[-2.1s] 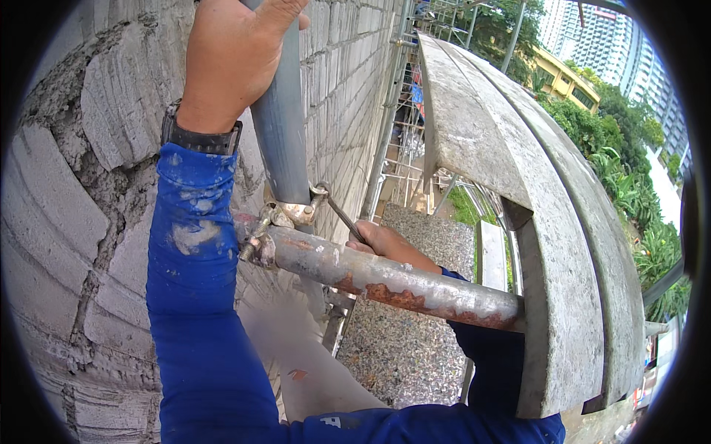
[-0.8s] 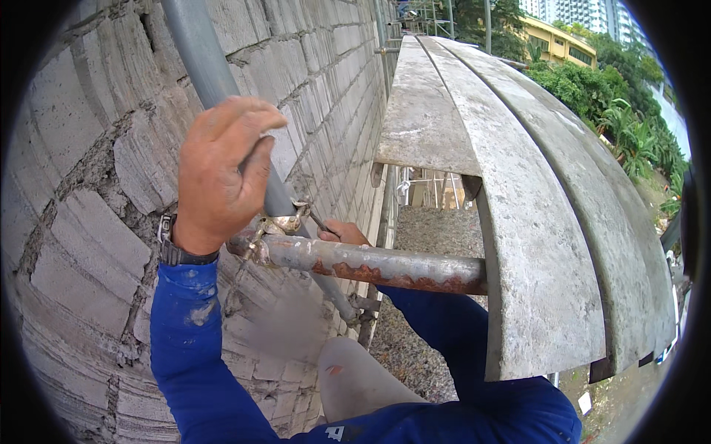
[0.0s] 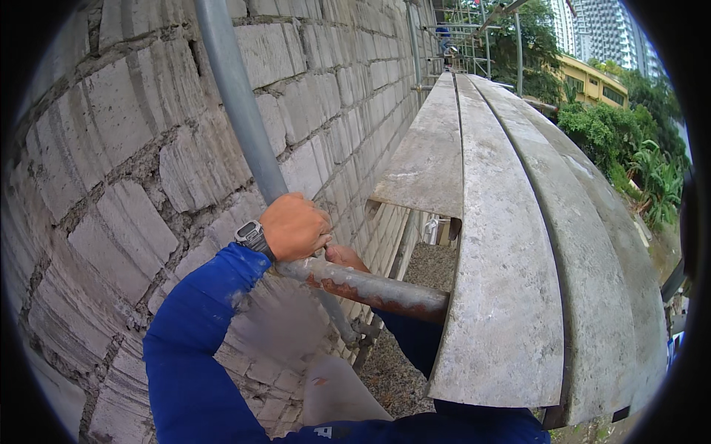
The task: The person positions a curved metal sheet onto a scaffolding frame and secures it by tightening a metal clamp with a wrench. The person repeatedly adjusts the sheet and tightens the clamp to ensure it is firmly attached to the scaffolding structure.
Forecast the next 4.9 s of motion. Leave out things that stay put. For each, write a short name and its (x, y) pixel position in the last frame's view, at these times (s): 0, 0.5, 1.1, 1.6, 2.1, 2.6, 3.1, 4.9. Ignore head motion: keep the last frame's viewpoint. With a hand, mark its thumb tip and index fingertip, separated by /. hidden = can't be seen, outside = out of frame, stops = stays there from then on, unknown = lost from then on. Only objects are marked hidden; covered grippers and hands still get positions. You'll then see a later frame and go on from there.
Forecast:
metal ring wrench: (333, 247) (338, 246) (360, 219) (447, 353) hidden (567, 295) (581, 304) hidden
long brownish-grey metal plank: (429, 150) (429, 150) (429, 150) (429, 150) (432, 135) (428, 138) (422, 166) (457, 192)
left hand: (323, 239)/(315, 235) (322, 237)/(316, 233) (332, 233)/(331, 224) (379, 162)/(370, 167) (410, 153)/(397, 161) (408, 161)/(390, 162) (394, 195)/(367, 186) (401, 245)/(406, 207)
right hand: (329, 249)/(329, 268) (337, 263)/(349, 260) (357, 232)/(361, 230) (438, 349)/(440, 356) unknown

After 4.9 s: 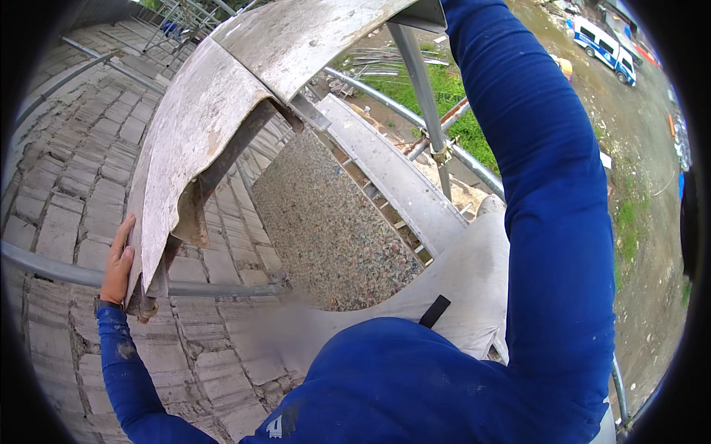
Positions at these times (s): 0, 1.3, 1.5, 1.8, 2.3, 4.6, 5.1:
long brownish-grey metal plank: (144, 183) (138, 207) stops
left hand: (128, 249)/(133, 225) (90, 286)/(90, 250) (127, 280)/(121, 240) (135, 257)/(137, 232) (131, 253)/(132, 240) unknown

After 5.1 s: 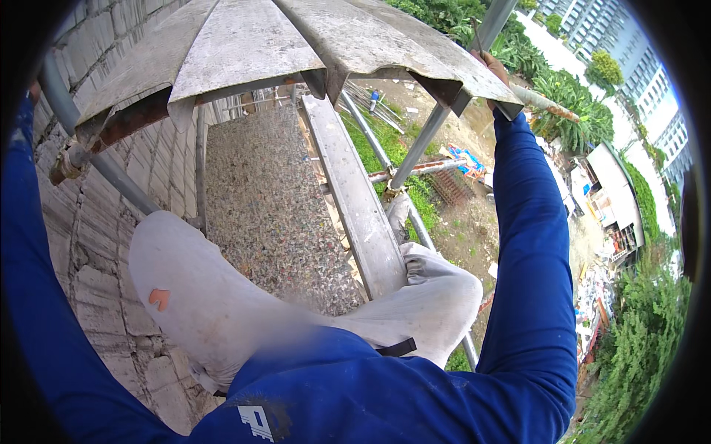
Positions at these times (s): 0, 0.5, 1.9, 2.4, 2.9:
metal ring wrench: (479, 43) (539, 30) (550, 10) stops
right hand: (469, 49)/(463, 54) (533, 22)/(520, 23) (535, 16)/outside (532, 15)/(527, 2) (522, 1)/(522, 8)

